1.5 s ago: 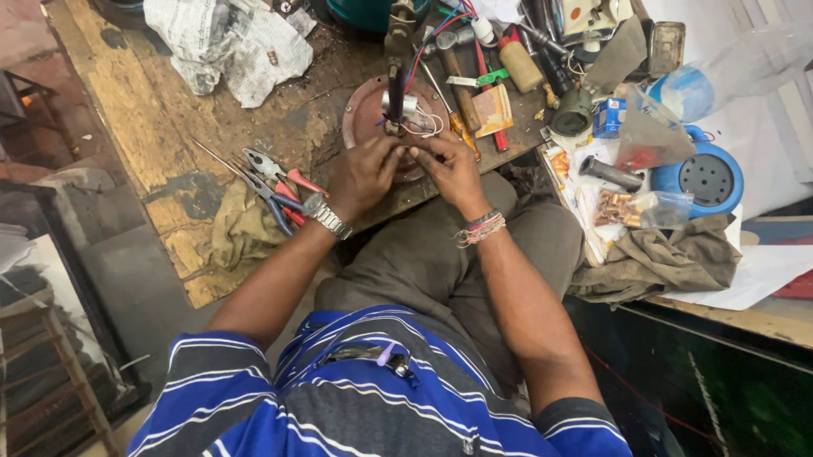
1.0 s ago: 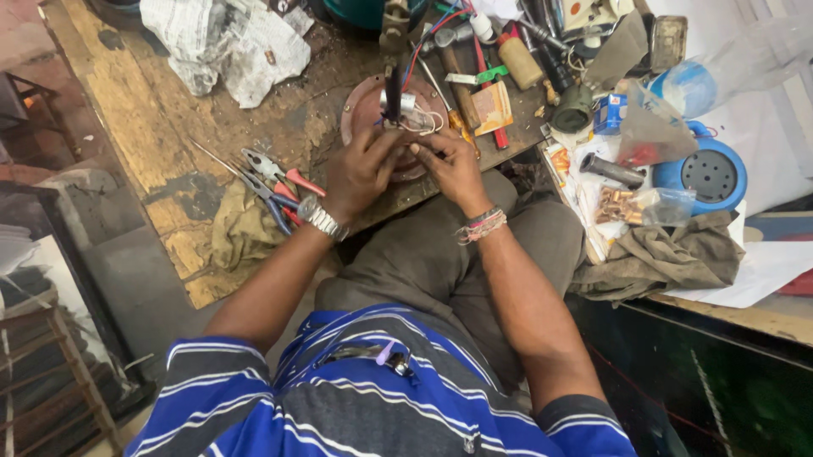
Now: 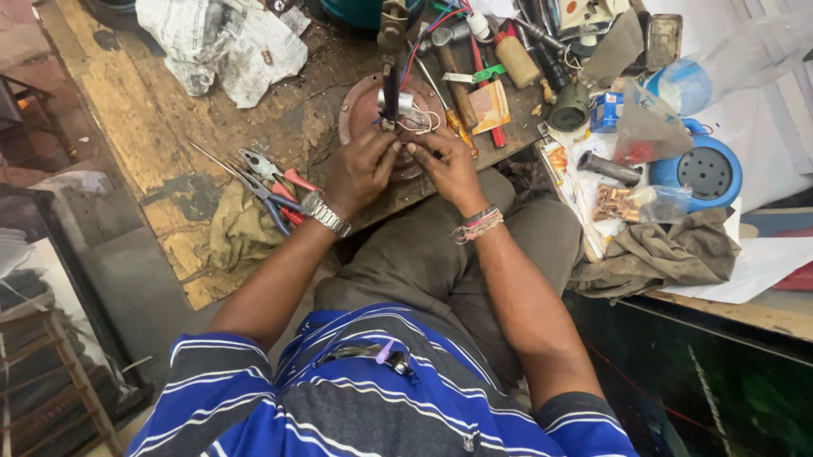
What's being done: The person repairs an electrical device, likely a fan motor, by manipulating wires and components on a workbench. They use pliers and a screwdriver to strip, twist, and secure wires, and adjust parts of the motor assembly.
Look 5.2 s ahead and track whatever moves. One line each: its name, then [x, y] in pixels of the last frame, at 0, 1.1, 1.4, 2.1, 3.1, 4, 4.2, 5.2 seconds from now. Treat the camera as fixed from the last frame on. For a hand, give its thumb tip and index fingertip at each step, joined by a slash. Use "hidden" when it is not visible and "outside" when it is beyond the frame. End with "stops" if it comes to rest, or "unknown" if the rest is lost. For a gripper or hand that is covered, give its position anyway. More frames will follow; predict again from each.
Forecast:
reddish-brown fan motor with downrod: [385, 121] [387, 120] [389, 121] [387, 123] [391, 122] [409, 114] [403, 139] [396, 138]
left hand: [397, 145]/[395, 141] [390, 139]/[386, 140] [402, 152]/[400, 133] [399, 134]/[401, 134] [402, 143]/[399, 140] [409, 147]/[405, 143] [406, 172]/[403, 171] [400, 168]/[402, 167]
right hand: [410, 148]/[411, 138] [416, 144]/[415, 133] [415, 146]/[414, 136] [411, 145]/[414, 134] [408, 152]/[410, 139] [665, 199]/[682, 179] [712, 169]/[731, 150] [415, 177]/[419, 157]

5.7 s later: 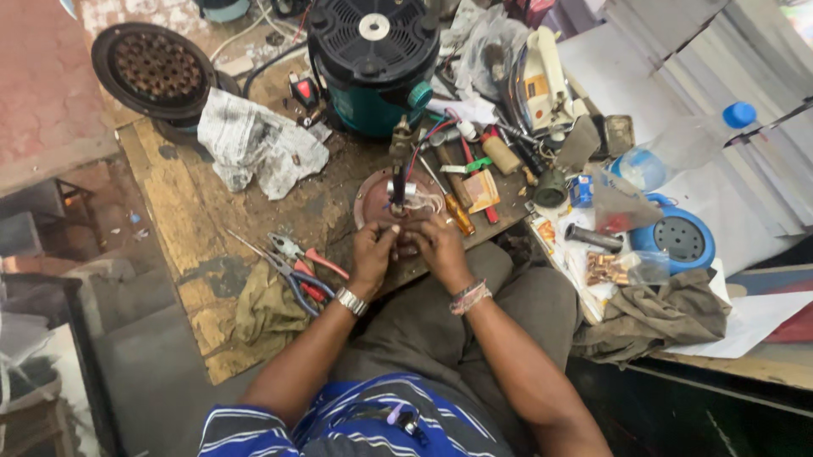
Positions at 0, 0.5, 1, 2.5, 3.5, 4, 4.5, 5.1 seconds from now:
folded orange banknote: [480, 190] [480, 190] [480, 190] [480, 190] [480, 190] [484, 195] [374, 443] hidden
left hand: [396, 229]/[398, 232] [382, 210]/[372, 194] [418, 184]/[409, 164] [414, 168]/[408, 152] [405, 166]/[393, 152] [399, 145]/[396, 140] stops
right hand: [410, 236]/[406, 227] [410, 233]/[408, 224] [417, 231]/[417, 224] [414, 202]/[426, 192] [500, 185]/[510, 178] [491, 201]/[499, 203] outside/[360, 446] [379, 450]/[367, 424]

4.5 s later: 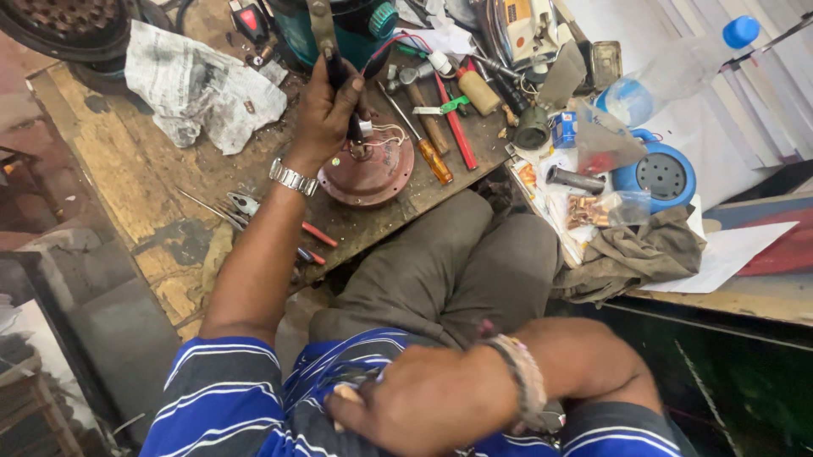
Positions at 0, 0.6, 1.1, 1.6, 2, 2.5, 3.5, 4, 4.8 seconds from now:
small green-handled screwdriver: hidden hidden hidden hidden hidden hidden hidden [455, 106] [411, 155]
left hand: [360, 78]/[356, 75] [361, 81]/[357, 76] [364, 81]/[359, 76] [365, 78]/[360, 75] [363, 77]/[358, 76] [366, 80]/[359, 75] [362, 88]/[355, 82] [372, 82]/[366, 79] [304, 30]/[317, 57]
right hand: [389, 433]/[341, 400] [362, 401]/[351, 378] [382, 415]/[353, 387] [382, 399]/[396, 388] [385, 393]/[400, 387] [380, 393]/[386, 387] [401, 49]/[403, 47] [461, 108]/[468, 100] [407, 154]/[413, 143]

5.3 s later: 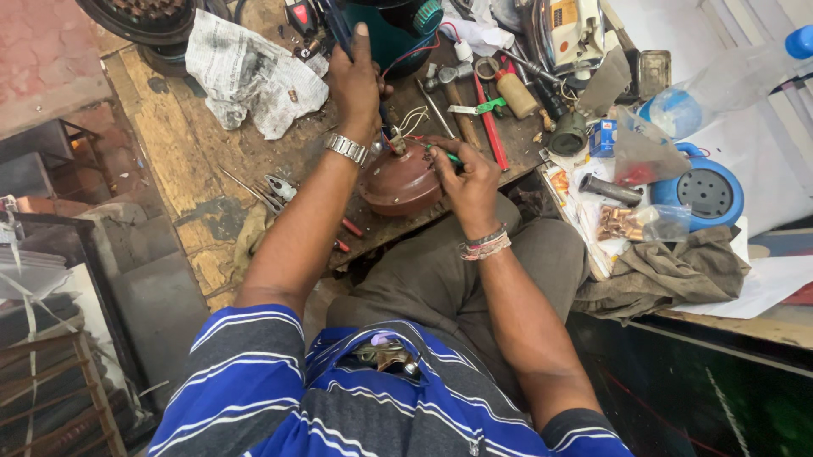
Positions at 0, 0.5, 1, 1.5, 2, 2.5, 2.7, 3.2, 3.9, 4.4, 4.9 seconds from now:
reddish-brown fan motor with downrod: [400, 163] [400, 163] [401, 163] [400, 164] [400, 166] [402, 167] [400, 163] [394, 164] [385, 167] stops
small green-handled screwdriver: [440, 154] [439, 154] [437, 156] [430, 150] [427, 148] [424, 147] [452, 142] [437, 152] [414, 155] [407, 155] [402, 159]
right hand: [434, 149]/[437, 140] [434, 151]/[437, 141] [429, 154]/[435, 144] [430, 156]/[435, 143] [427, 158]/[425, 141] [445, 162]/[434, 137] [447, 151]/[452, 130] [428, 159]/[418, 142] [419, 157]/[402, 140] [405, 160]/[393, 147] [402, 160]/[394, 148]

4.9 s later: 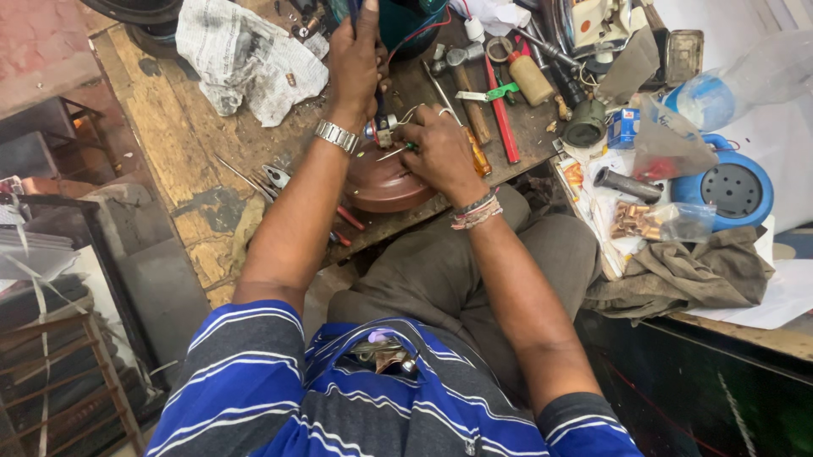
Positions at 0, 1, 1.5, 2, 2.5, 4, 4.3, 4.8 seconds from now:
small green-handled screwdriver: [405, 149] [420, 149] [425, 150] [429, 150] [434, 151] [421, 154] stops
right hand: [406, 150]/[398, 137] [426, 157]/[427, 142] [421, 163]/[413, 148] [411, 155]/[423, 147] [433, 160]/[435, 141] [417, 161]/[433, 150] stops

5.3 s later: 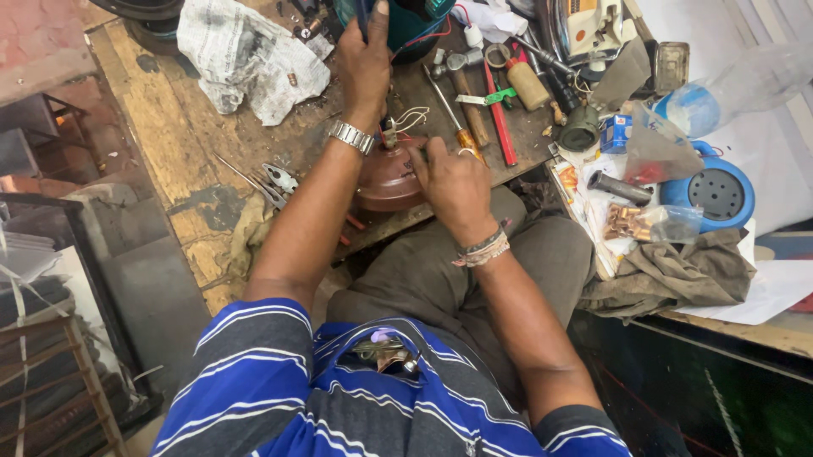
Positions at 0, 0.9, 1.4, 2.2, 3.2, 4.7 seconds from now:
left hand: [381, 4]/[386, 34] [381, 4]/[387, 32] [379, 7]/[385, 36] [375, 11]/[376, 47] [377, 4]/[383, 31] [376, 5]/[382, 33]
right hand: [413, 154]/[434, 154] [414, 158]/[433, 150] [422, 163]/[437, 153] [409, 149]/[411, 137] [428, 153]/[432, 142] [423, 152]/[420, 123]

